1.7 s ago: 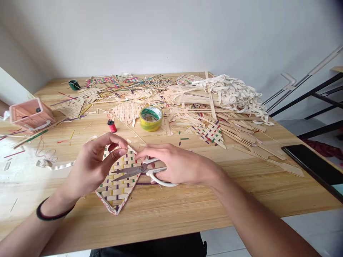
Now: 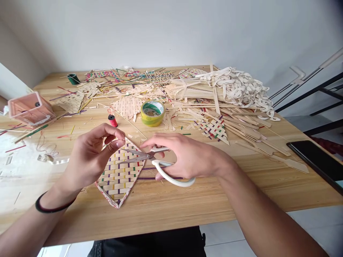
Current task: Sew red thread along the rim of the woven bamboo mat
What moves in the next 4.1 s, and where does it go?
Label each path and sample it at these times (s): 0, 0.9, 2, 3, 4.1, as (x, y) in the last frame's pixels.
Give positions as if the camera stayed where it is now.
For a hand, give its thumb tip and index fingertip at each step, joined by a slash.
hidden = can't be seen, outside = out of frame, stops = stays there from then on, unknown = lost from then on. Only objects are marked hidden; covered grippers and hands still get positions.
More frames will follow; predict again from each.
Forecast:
white-handled scissors: (152, 157) (152, 158) (153, 162) (141, 163) (141, 162)
right hand: (152, 177)/(139, 152) (156, 166)/(139, 150) (157, 174)/(140, 154) (142, 172)/(125, 156) (140, 175)/(127, 156)

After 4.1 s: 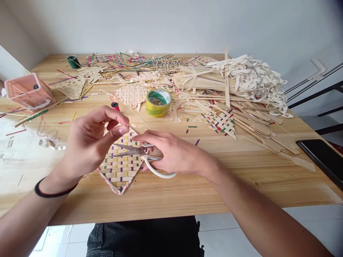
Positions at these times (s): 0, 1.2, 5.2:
white-handled scissors: (144, 151) (145, 151) (161, 133)
left hand: (130, 128)/(127, 129) (131, 126)/(126, 125) outside

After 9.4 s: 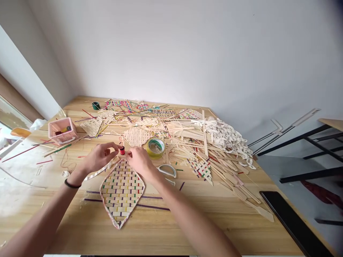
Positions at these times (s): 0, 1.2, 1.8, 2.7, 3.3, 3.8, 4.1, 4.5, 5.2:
red thread strand: (123, 152) (137, 166) (142, 162) (147, 162) (148, 162) (145, 173) (143, 177) stops
left hand: (121, 153)/(120, 155) (123, 156)/(122, 159) (123, 156)/(123, 159) (123, 157)/(123, 159) (123, 156)/(124, 158) (139, 170)/(141, 173) (142, 174)/(143, 179) stops
right hand: (124, 155)/(127, 155) (149, 170)/(146, 166) (153, 163)/(152, 163) (160, 164)/(159, 169) (162, 163)/(160, 168) (148, 174)/(149, 181) (144, 179)/(147, 186) (142, 182)/(148, 187) (144, 179)/(147, 186)

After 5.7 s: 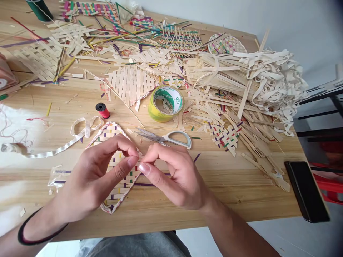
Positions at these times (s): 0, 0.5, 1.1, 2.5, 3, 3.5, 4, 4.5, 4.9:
white-handled scissors: (164, 139) (164, 139) (164, 139) (164, 139) (163, 143) (159, 138) (175, 154) (152, 142) (153, 148)
red thread strand: (138, 162) (139, 163) (140, 162) (134, 164) (113, 160) hidden hidden hidden hidden
left hand: (137, 156)/(138, 163) (137, 158)/(138, 165) (136, 159)/(140, 164) (133, 156)/(134, 168) (101, 155)/(111, 165) unknown
right hand: (140, 166)/(146, 177) (139, 167)/(146, 178) (140, 165)/(145, 175) (131, 168)/(137, 174) (176, 147)/(167, 141) (167, 145)/(165, 139) (181, 171)/(186, 152) (161, 163)/(164, 139) (160, 166)/(162, 145)

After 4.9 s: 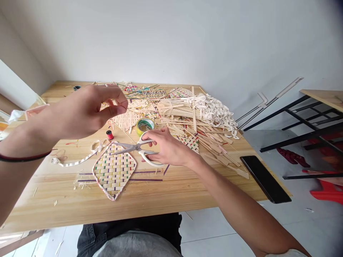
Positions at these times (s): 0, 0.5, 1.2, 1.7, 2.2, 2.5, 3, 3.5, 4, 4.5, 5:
white-handled scissors: (139, 148) (140, 158) (144, 163) (144, 165) (143, 167) (144, 167) (162, 154) (159, 153) stops
red thread strand: (126, 110) (130, 143) (127, 142) (125, 139) (123, 140) (122, 139) (119, 135) (116, 132) (112, 128) (108, 137) (106, 137)
left hand: (120, 107)/(123, 112) (132, 138)/(130, 143) (128, 139)/(127, 143) (126, 137)/(123, 141) (125, 138)/(122, 141) (124, 138)/(121, 140) (122, 133)/(119, 136) (120, 128)/(116, 134) (117, 123)/(113, 129) (112, 122)/(109, 129) (111, 124)/(109, 132)
right hand: (143, 157)/(142, 145) (142, 168)/(142, 154) (147, 177)/(147, 159) (147, 178)/(147, 161) (147, 175)/(146, 162) (147, 176)/(146, 163) (167, 158)/(165, 154) (162, 154)/(159, 152) (113, 148)/(99, 145) (113, 151)/(103, 151) (108, 152)/(102, 152)

